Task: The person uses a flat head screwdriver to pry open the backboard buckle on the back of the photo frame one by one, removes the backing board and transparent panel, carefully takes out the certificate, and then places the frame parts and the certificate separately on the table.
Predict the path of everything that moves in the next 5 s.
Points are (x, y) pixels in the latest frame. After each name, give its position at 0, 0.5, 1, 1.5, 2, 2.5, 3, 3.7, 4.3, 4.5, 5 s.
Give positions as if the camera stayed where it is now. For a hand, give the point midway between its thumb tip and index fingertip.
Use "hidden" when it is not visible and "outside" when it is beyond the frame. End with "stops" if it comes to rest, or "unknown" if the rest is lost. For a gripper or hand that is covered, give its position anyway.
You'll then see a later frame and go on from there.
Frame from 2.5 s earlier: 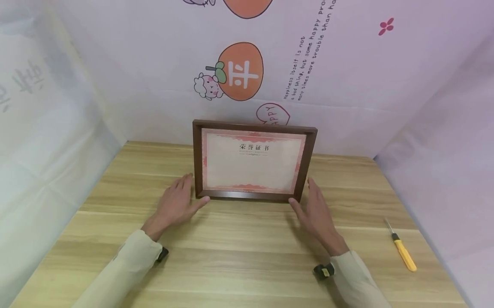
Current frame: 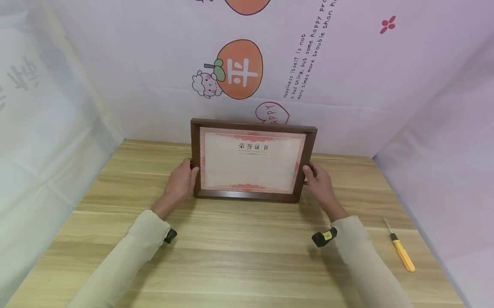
brown wooden photo frame: (250, 162) (251, 162) (251, 163) (252, 164) (251, 166) (251, 168) (252, 168) (253, 170) (254, 173) (254, 175) (253, 183)
left hand: (200, 164) (200, 164) (200, 166) (200, 168) (198, 171) (198, 173) (199, 174) (200, 178) (200, 180) (200, 183) (197, 183)
right hand: (309, 164) (309, 165) (310, 165) (311, 168) (312, 171) (312, 174) (312, 172) (313, 173) (311, 180) (312, 182) (310, 185)

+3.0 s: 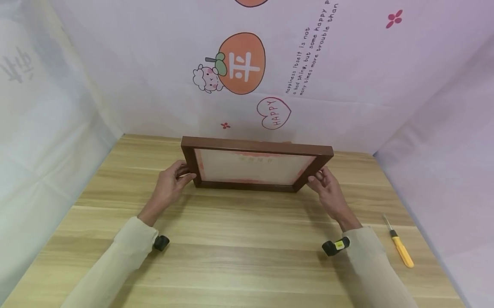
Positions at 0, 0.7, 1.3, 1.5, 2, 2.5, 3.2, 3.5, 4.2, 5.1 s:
brown wooden photo frame: (253, 165) (254, 167) (255, 170) (255, 172) (254, 180) (252, 186) (249, 190) (247, 192) (245, 200) (243, 201)
left hand: (199, 171) (200, 175) (201, 177) (200, 180) (197, 179) (192, 184) (191, 188) (192, 190) (194, 191) (196, 194)
right hand: (313, 169) (315, 171) (313, 177) (313, 180) (312, 182) (310, 185) (309, 194) (306, 196) (306, 196) (301, 199)

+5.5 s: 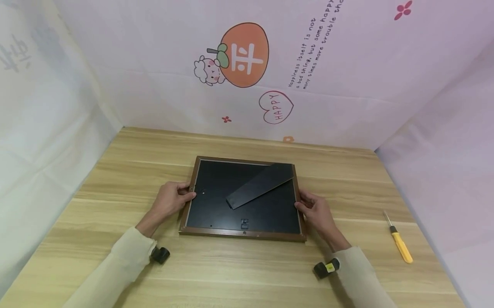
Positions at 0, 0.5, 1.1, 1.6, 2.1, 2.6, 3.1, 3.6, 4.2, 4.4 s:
yellow-handled flat head screwdriver: (398, 238) (398, 238) (398, 238) (398, 238) (398, 238) (398, 238) (398, 238) (398, 237) (394, 231) (383, 216)
right hand: (302, 196) (301, 196) (302, 197) (307, 202) (343, 200) (378, 209) (399, 223) (400, 233) (396, 226) (385, 212)

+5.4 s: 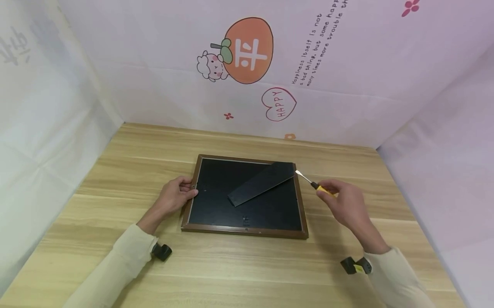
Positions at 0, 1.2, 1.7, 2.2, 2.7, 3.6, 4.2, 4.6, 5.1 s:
yellow-handled flat head screwdriver: (320, 188) (268, 184) (255, 181) (240, 181) (231, 181) (223, 183) (222, 182) stops
right hand: (324, 188) (271, 186) (259, 180) (245, 182) (236, 181) (231, 185) (231, 183) stops

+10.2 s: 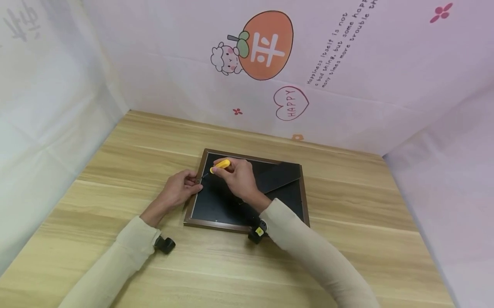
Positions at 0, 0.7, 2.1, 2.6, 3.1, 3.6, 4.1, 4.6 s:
yellow-handled flat head screwdriver: (215, 169) (222, 172) (205, 162) (207, 163) (216, 169) (214, 168) (212, 164) (230, 171)
left hand: (204, 182) (204, 182) (204, 182) (204, 181) (204, 181) (204, 182) (204, 181) (208, 164)
right hand: (218, 167) (227, 171) (202, 166) (205, 166) (218, 168) (217, 169) (214, 167) (234, 170)

